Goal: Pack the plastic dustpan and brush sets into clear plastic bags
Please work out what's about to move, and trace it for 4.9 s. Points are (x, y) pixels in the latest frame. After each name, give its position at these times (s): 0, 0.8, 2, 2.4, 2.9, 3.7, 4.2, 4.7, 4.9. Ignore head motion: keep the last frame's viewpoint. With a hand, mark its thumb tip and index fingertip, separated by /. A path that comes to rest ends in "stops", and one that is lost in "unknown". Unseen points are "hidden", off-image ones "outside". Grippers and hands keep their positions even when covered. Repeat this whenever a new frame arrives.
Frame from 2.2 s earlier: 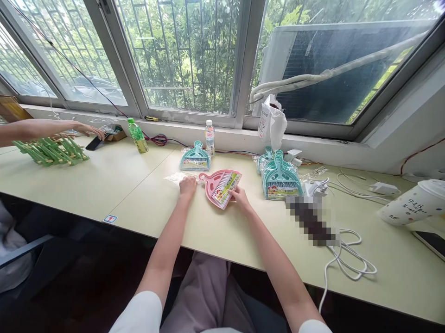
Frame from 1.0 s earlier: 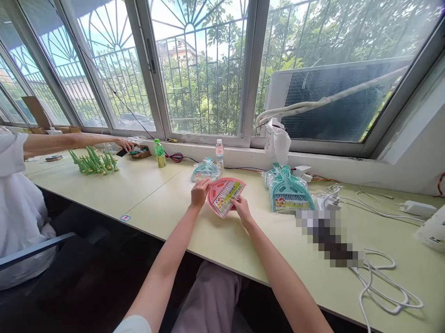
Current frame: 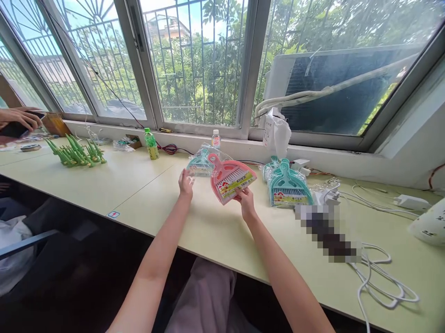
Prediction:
clear plastic bag: (207, 163) (219, 164) (222, 169) (222, 176) (230, 176) (228, 181) (227, 180) (228, 175) (231, 177)
left hand: (185, 169)/(185, 168) (204, 173)/(213, 172) (219, 183)/(223, 179) (223, 189)/(227, 191) (225, 190)/(231, 193) (225, 193)/(228, 185) (222, 196)/(226, 185) (211, 176)/(223, 179) (217, 180)/(228, 183)

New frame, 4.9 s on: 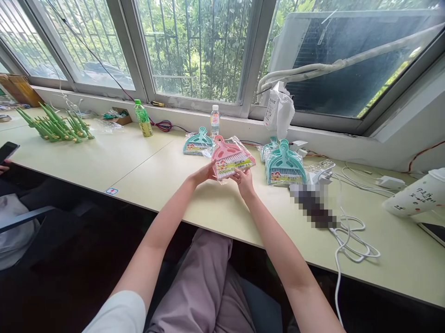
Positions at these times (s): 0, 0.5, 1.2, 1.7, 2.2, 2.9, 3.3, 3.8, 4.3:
pink dustpan and brush set: (231, 158) (230, 160) (232, 160) (232, 162) (241, 160) (248, 159) (235, 161) stops
clear plastic bag: (232, 154) (230, 156) (231, 156) (232, 160) (240, 159) (247, 159) (235, 162) stops
left hand: (218, 158)/(228, 161) (209, 151)/(223, 155) (224, 169)/(228, 160) (225, 170)/(229, 162) (233, 174)/(239, 169) (237, 182)/(244, 181) (229, 161)/(232, 153) (227, 169)/(230, 158) (228, 169)/(230, 155)
right hand: (236, 169)/(240, 163) (233, 170)/(238, 163) (236, 171)/(240, 164) (235, 170)/(239, 167) (242, 168)/(246, 165) (248, 171)/(252, 168) (237, 170)/(241, 166) stops

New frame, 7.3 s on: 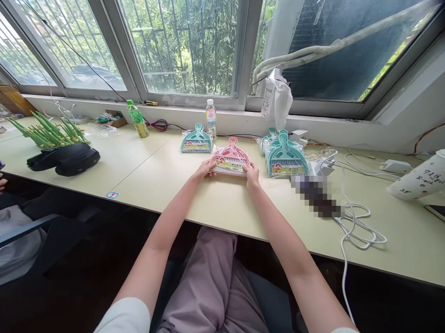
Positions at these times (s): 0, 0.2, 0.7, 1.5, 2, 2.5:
pink dustpan and brush set: (231, 160) (229, 160) (228, 161) (198, 150) (194, 140) (192, 140)
clear plastic bag: (231, 160) (229, 160) (228, 161) (198, 150) (194, 140) (192, 140)
left hand: (218, 164)/(219, 162) (218, 164)/(218, 162) (214, 164)/(214, 162) (185, 154)/(184, 151) (181, 146)/(177, 138) (181, 144)/(176, 138)
right hand: (243, 166)/(245, 163) (241, 166)/(244, 163) (235, 171)/(243, 161) (206, 157)/(212, 146) (199, 150)/(206, 138) (199, 148)/(206, 137)

